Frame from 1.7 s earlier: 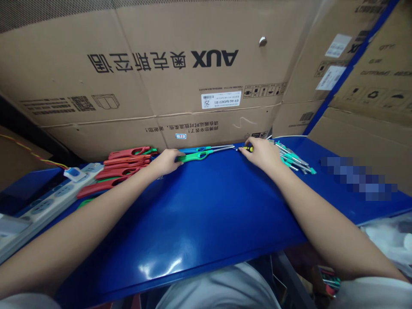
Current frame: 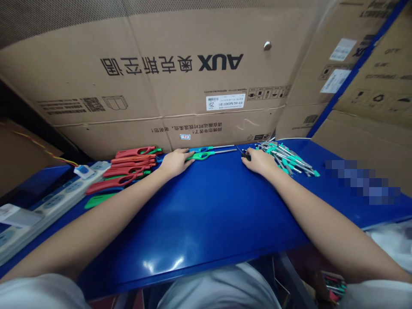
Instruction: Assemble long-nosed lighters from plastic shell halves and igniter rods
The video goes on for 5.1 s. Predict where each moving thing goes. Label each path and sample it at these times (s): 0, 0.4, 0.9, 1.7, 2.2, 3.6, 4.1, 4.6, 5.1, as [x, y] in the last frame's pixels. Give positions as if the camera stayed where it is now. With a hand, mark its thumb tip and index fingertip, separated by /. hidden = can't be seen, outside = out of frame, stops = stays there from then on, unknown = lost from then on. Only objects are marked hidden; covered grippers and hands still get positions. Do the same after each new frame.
red lighter shell half: [136, 151] [136, 151] [140, 151] [183, 155] [204, 183] [201, 182] [195, 180] stops
red lighter shell half: [136, 153] [136, 153] [140, 152] [183, 157] [205, 186] [208, 196] [209, 191] [209, 191] [205, 191]
metal igniter rod with teal collar: hidden hidden hidden hidden hidden hidden hidden [265, 155] [255, 151]
left hand: [193, 159]/[194, 153] [192, 163]/[192, 153] [148, 152]/[142, 153] [182, 161]/[181, 162] [202, 192]/[205, 178] [196, 188]/[194, 179] [202, 200]/[202, 193] [199, 196]/[202, 189] [197, 197]/[198, 193]
right hand: [243, 158]/[247, 156] [242, 155]/[248, 155] [241, 154]/[236, 149] [221, 170]/[216, 160] [218, 188]/[216, 185] [222, 190]/[234, 188] [243, 158]/[242, 158] [264, 165]/[264, 164] [251, 152]/[256, 150]

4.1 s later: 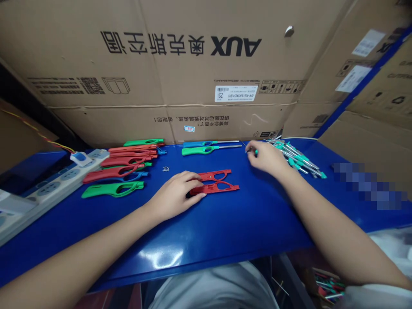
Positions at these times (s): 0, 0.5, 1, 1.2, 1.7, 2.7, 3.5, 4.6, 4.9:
red lighter shell half: [214, 187] [214, 187] [210, 187] [206, 187] [204, 189] [203, 189] stops
metal igniter rod with teal collar: hidden [271, 153] [262, 148] [251, 153] [225, 174] [228, 188] stops
left hand: [205, 195]/[206, 188] [203, 191]/[206, 184] [201, 192]/[201, 188] [195, 192]/[197, 189] [199, 181]/[197, 172] [200, 187]/[204, 186] [198, 189]/[201, 189] [195, 189]/[199, 189] [197, 191]/[199, 192]
right hand: [249, 155]/[248, 155] [269, 163]/[269, 162] [258, 149]/[263, 147] [246, 157]/[251, 155] [228, 180]/[230, 177] [229, 191]/[230, 188] [231, 186]/[231, 190] [217, 193]/[217, 191] [218, 194]/[219, 192]

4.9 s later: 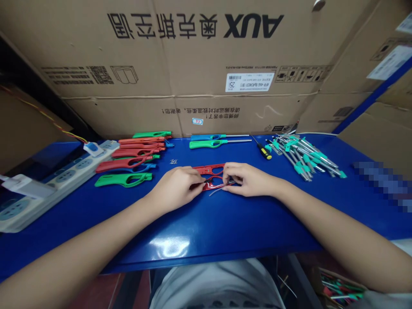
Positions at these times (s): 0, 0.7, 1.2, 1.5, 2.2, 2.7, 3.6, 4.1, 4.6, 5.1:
left hand: [204, 185]/[206, 186] [205, 191]/[204, 189] [209, 193]/[213, 181] [212, 193]/[216, 183] [212, 192]/[217, 186] [210, 194]/[216, 191] [207, 194]/[213, 193] stops

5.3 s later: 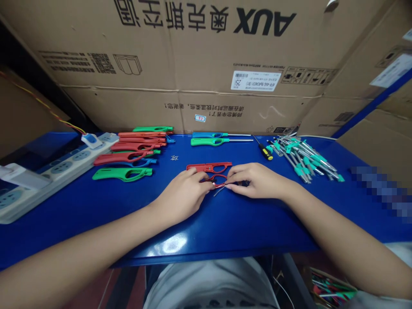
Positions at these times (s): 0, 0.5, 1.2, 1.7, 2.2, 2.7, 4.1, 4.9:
red lighter shell half: [214, 182] [213, 183] [215, 184] [215, 185] [214, 185] [213, 185] [207, 188] [206, 187]
metal igniter rod with teal collar: [237, 182] [245, 179] [249, 182] [250, 182] [249, 182] [242, 182] [242, 183] hidden
small teal plastic trigger: hidden hidden [275, 147] [252, 151] [248, 160] [228, 178] [217, 186] [217, 185]
left hand: [208, 189]/[216, 189] [208, 190]/[219, 189] [208, 189]/[214, 185] [212, 193]/[220, 180] [213, 193]/[218, 173] [210, 190]/[217, 180] [210, 194]/[212, 187] [209, 193]/[215, 179]
right hand: [229, 188]/[225, 189] [265, 136]/[269, 145] [269, 149]/[268, 148] [251, 145]/[251, 152] [249, 163]/[249, 160] [235, 180]/[235, 181] [227, 186]/[226, 190] [225, 192]/[225, 188]

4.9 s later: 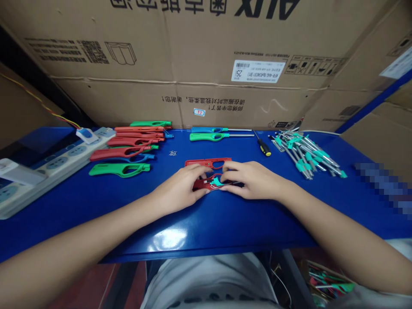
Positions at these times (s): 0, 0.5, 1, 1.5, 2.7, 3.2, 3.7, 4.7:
red lighter shell half: [205, 183] [208, 181] [207, 181] [208, 181] [209, 180] [210, 181] [213, 180] [214, 178]
metal igniter rod with teal collar: hidden hidden hidden hidden [236, 175] [237, 177] [240, 179] [252, 175]
left hand: [208, 189]/[214, 175] [214, 187]/[216, 180] [212, 184]/[218, 181] [211, 182]/[219, 183] [207, 179]/[213, 177] [209, 179]/[214, 177] [210, 184]/[217, 178] [211, 183]/[218, 177]
right hand: [224, 188]/[224, 184] [222, 186]/[220, 181] [222, 185]/[218, 179] [220, 185]/[219, 178] [235, 174]/[236, 178] [235, 177]/[233, 179] [238, 181]/[243, 181] [254, 146]/[250, 139]

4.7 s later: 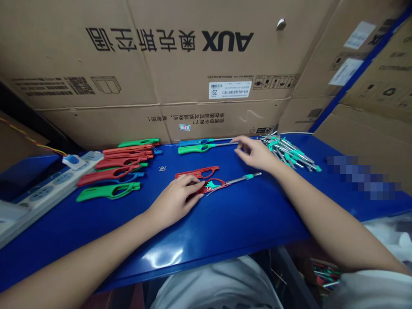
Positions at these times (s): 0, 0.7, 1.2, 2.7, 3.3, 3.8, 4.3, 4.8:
clear lighter gas tank: hidden [258, 145] [206, 175] [194, 189] [196, 189] stops
left hand: [201, 193]/[208, 186] [201, 195]/[208, 187] [206, 183]/[211, 174] [203, 188]/[202, 186] [205, 190]/[204, 187] stops
right hand: [237, 153]/[233, 147] [257, 149]/[259, 148] [205, 183]/[211, 181] [212, 187]/[213, 189] [207, 183]/[208, 184] [206, 185]/[209, 186] stops

